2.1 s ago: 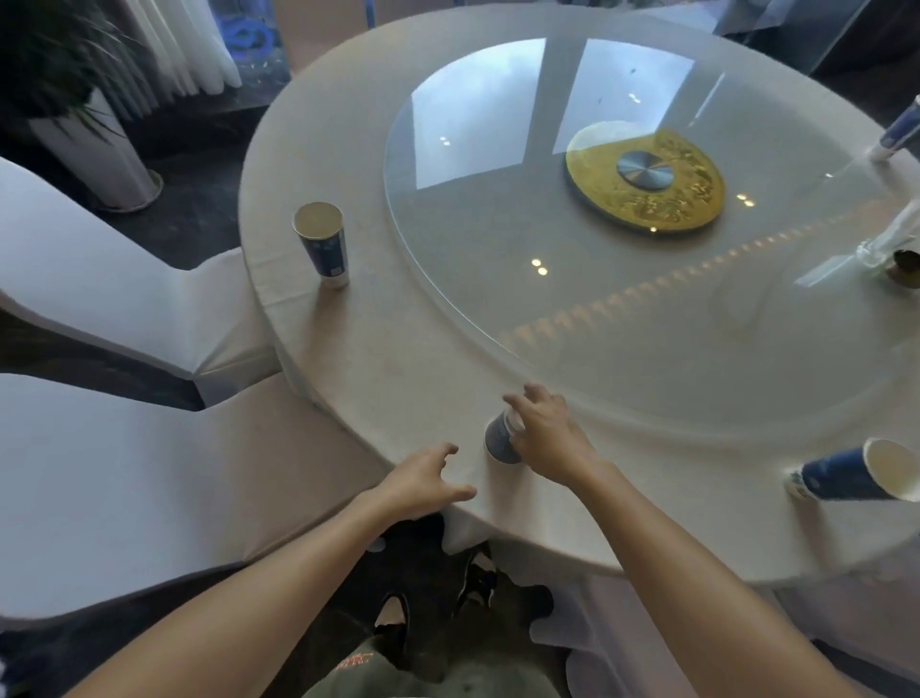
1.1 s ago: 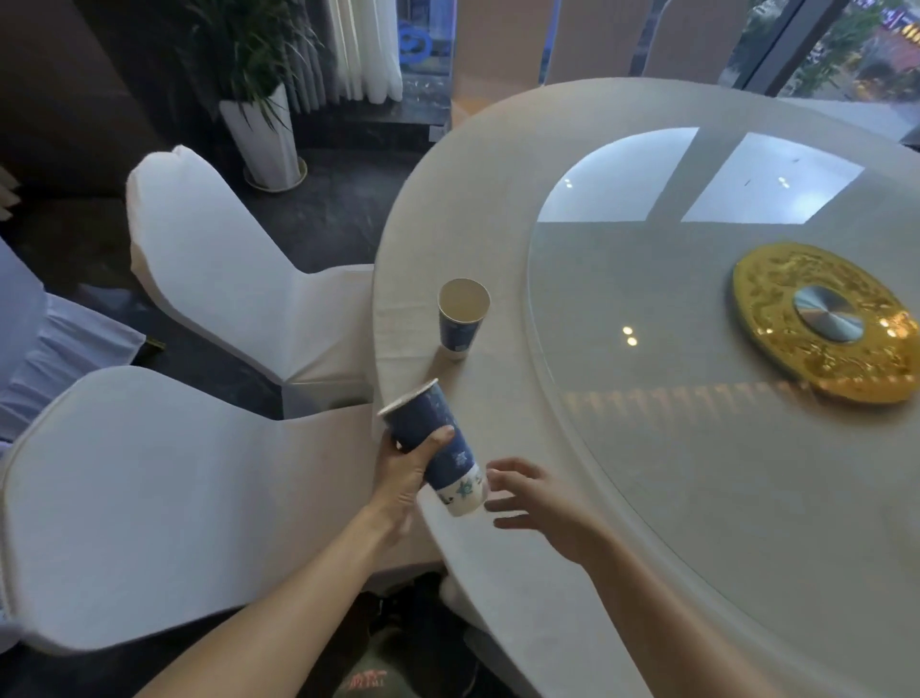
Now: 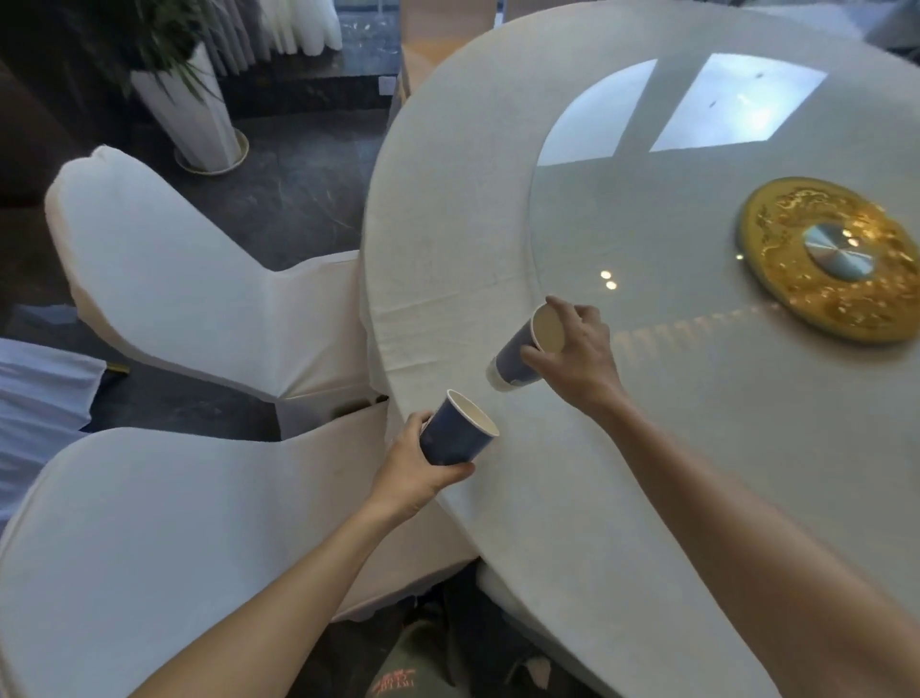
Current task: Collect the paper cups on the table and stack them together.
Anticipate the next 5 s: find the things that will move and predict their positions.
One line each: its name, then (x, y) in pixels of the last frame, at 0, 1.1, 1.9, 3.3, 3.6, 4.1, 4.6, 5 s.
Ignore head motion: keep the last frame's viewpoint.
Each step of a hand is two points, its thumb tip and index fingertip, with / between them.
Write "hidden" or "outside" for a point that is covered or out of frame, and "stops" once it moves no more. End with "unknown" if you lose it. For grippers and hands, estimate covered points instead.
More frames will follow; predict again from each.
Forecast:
blue paper cup: (451, 435) outside outside outside outside outside outside outside
blue paper cup: (525, 350) outside hidden hidden hidden hidden hidden hidden
left hand: (473, 471)/(445, 422) outside outside outside outside outside outside outside
right hand: (527, 349)/(550, 300) outside outside outside outside outside outside outside

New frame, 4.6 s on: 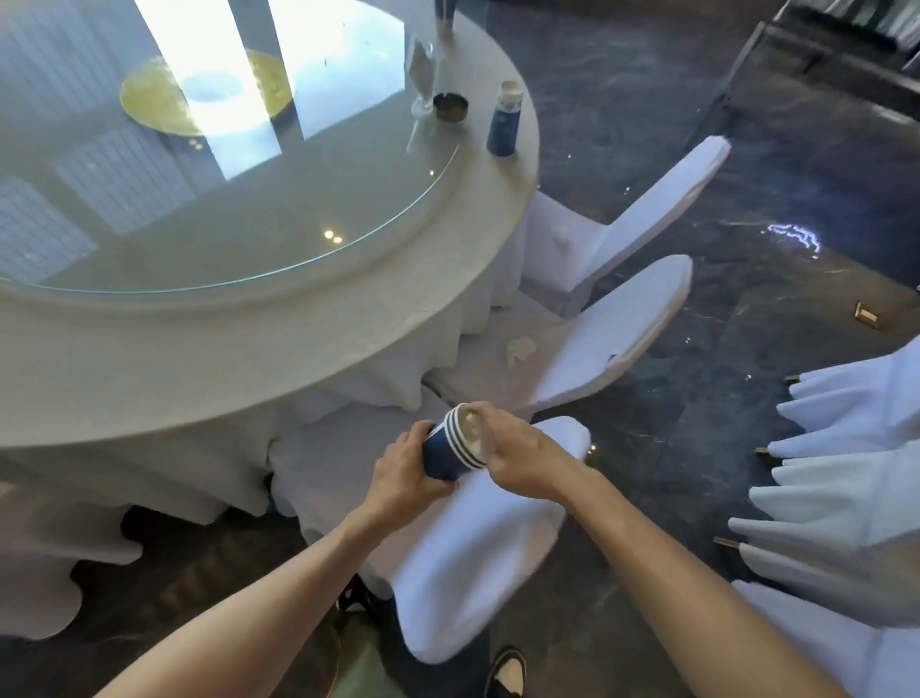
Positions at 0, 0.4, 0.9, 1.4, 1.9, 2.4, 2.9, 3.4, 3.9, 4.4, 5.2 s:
blue paper cup: (444, 452) (540, 474) (496, 388) (497, 352) (498, 354) (565, 264) (627, 206) (605, 190) (575, 215) (563, 242) (575, 161)
crumpled white tissue: (520, 348) (520, 348) (520, 348) (520, 348) (521, 370) (565, 215) (633, 180) hidden hidden hidden hidden
crumpled white tissue: (561, 239) (561, 239) (561, 239) (561, 239) (561, 239) (561, 239) (561, 239) (561, 239) (561, 239) (562, 213) (563, 158)
left hand: (458, 488)/(442, 433) (577, 512)/(534, 445) (528, 406)/(484, 377) (521, 359)/(487, 349) (519, 356)/(490, 353) (593, 264)/(550, 268) (653, 211)/(616, 202) (630, 193)/(595, 187) (595, 216)/(565, 216) (579, 241)/(553, 244) (596, 154)/(562, 166)
right hand: (492, 449)/(467, 413) (593, 515)/(581, 516) (546, 334)/(534, 305) (522, 333)/(512, 307) (529, 365)/(520, 367) (561, 214)/(565, 207) (639, 172)/(628, 175) (624, 162)/(617, 172) (582, 206)/(560, 192) (570, 242)/(557, 246) (573, 144)/(580, 155)

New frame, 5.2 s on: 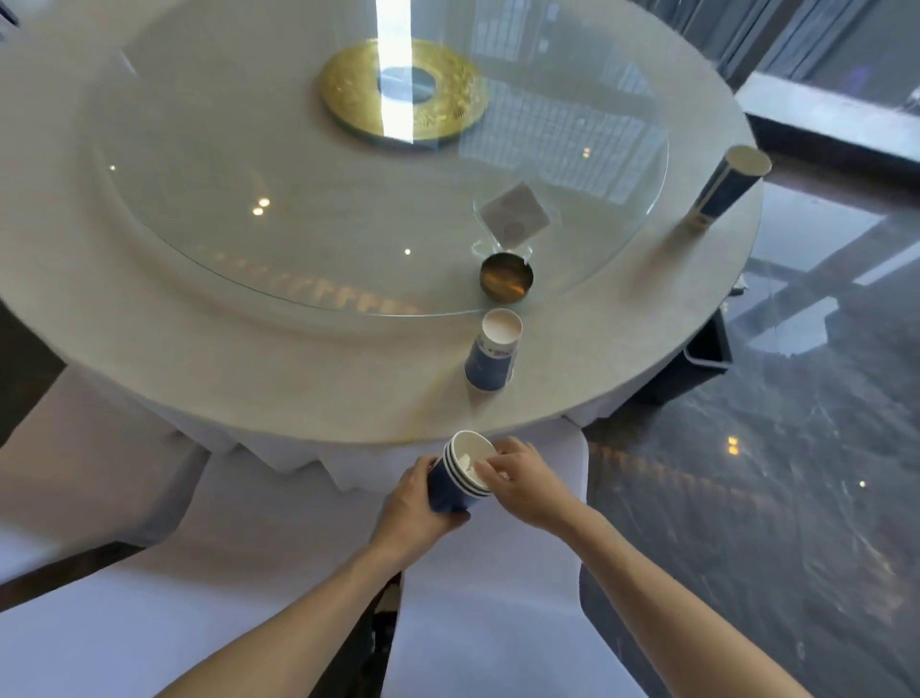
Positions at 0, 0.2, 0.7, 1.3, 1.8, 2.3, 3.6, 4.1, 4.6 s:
blue paper cup: (450, 484) (446, 475) (401, 445) (384, 425) (492, 362) (788, 548) outside (889, 351) (796, 251)
blue paper cup: (493, 351) (493, 351) (493, 351) (498, 353) (589, 489) (727, 622) (906, 536) (841, 391) (767, 283)
crumpled white tissue: (469, 463) (455, 452) (421, 424) (404, 398) hidden hidden outside (884, 325) (779, 216)
left hand: (473, 518)/(445, 467) (465, 510)/(440, 454) (417, 482)/(394, 435) (404, 455)/(377, 411) (519, 374)/(478, 332) (848, 618)/(786, 515) outside outside/(870, 323) (825, 249)/(766, 235)
right hand: (480, 467)/(487, 490) (476, 457)/(485, 450) (480, 355)/(460, 313) (510, 371)/(526, 346) (588, 540)/(603, 503) outside/(779, 675) outside outside/(908, 288) (811, 191)/(817, 160)

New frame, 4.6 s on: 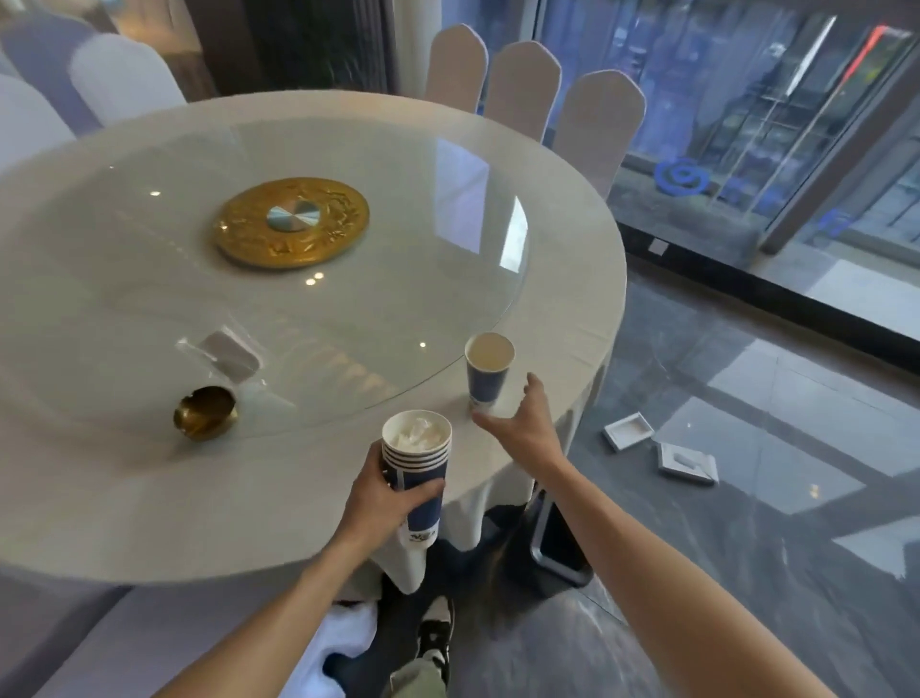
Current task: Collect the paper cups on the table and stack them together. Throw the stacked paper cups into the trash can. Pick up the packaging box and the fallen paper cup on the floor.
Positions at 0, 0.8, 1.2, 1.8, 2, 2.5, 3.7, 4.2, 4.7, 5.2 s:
blue paper cup: (418, 481) (443, 375) (567, 375) (659, 452) (656, 458) (587, 513) hidden hidden hidden hidden
blue paper cup: (420, 507) (479, 379) (633, 393) hidden hidden hidden hidden hidden hidden hidden
blue paper cup: (487, 370) (530, 377) (637, 454) (701, 484) (697, 480) hidden hidden hidden hidden hidden
crumpled white tissue: (417, 433) (467, 313) (564, 352) (719, 413) (705, 417) (612, 480) hidden hidden hidden hidden
left hand: (443, 490)/(405, 450) (493, 358)/(466, 325) (649, 363)/(592, 332) (748, 461)/(702, 412) (724, 430)/(696, 410) (601, 486)/(592, 477) (675, 480)/(650, 473) (779, 428)/(743, 411) (734, 405)/(697, 389) (674, 435)/(652, 418)
right hand: (472, 413)/(532, 377) (520, 384)/(555, 357) (630, 455)/(657, 424) (712, 467)/(730, 434) (703, 456)/(714, 423) (624, 484)/(614, 480) (714, 480)/(704, 474) (799, 442)/(794, 425) (764, 414)/(766, 396) (692, 447)/(695, 426)

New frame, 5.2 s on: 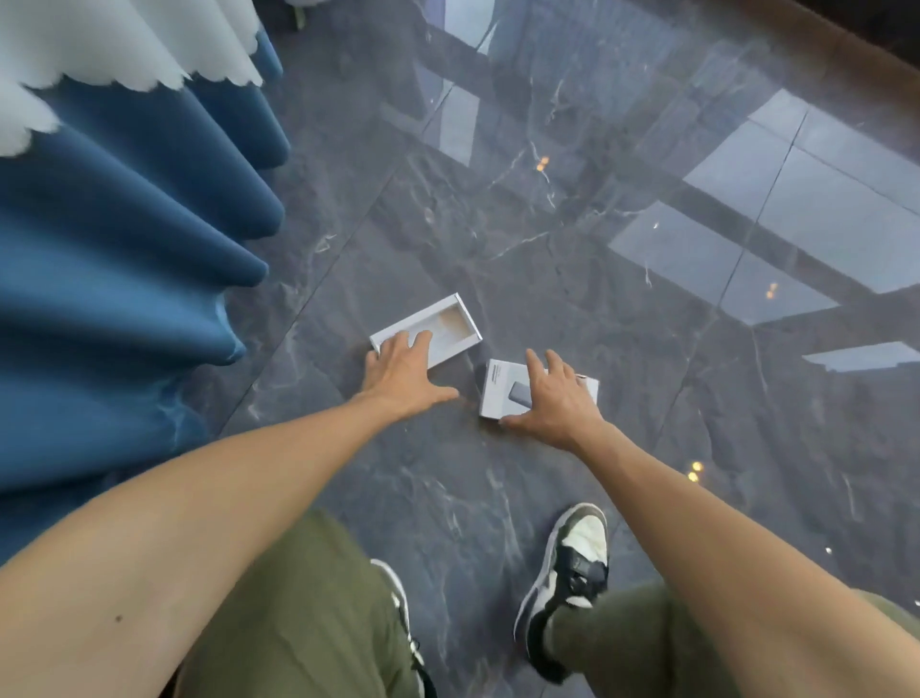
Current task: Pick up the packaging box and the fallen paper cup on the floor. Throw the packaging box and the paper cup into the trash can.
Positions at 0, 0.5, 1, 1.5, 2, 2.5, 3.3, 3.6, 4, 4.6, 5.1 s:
blue paper cup: (277, 513) (277, 513) (277, 513) (277, 513) (277, 513) (277, 513) (298, 439) (252, 530) hidden hidden outside
white printed packaging box: (538, 393) (538, 394) (514, 381) (399, 408) (349, 537) (381, 623) (373, 567) outside hidden hidden hidden
white open box tray: (428, 332) (436, 339) (430, 369) (343, 419) (278, 574) (314, 641) (292, 587) outside hidden hidden hidden
left hand: (460, 393)/(427, 338) (445, 378)/(410, 321) (430, 375)/(403, 368) (350, 407)/(334, 422) (317, 545)/(301, 539) (345, 618)/(337, 618) (338, 569)/(318, 576) outside unknown
right hand: (501, 420)/(534, 350) (505, 421)/(520, 358) (499, 352)/(528, 351) (372, 382)/(384, 395) (302, 508)/(332, 507) (301, 509)/(245, 524) (324, 470)/(306, 417) (251, 620)/(243, 483) unknown

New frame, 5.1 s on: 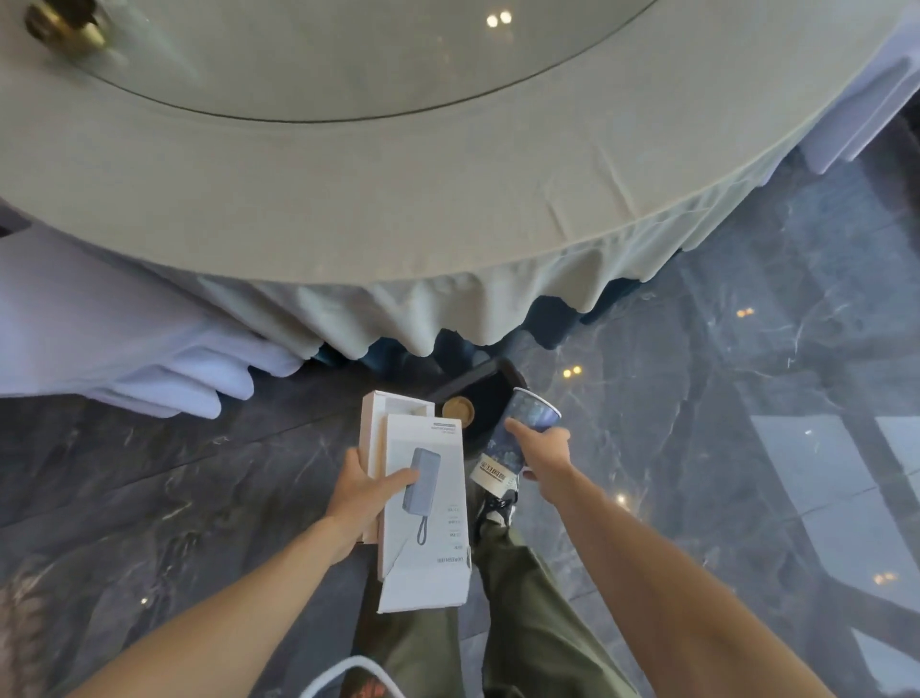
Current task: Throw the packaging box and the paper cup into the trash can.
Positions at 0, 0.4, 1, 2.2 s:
blue paper cup: (515, 440) (481, 399) (465, 393) hidden
white printed packaging box: (424, 509) (399, 483) (415, 452) (490, 381)
white open box tray: (377, 450) (362, 425) (377, 402) (428, 429)
left hand: (416, 471)/(381, 458) (394, 450)/(365, 434) (404, 408)/(376, 406) (409, 425)/(401, 419)
right hand: (509, 423)/(538, 432) (489, 408)/(493, 425) (426, 458)/(416, 461) (444, 441)/(436, 447)

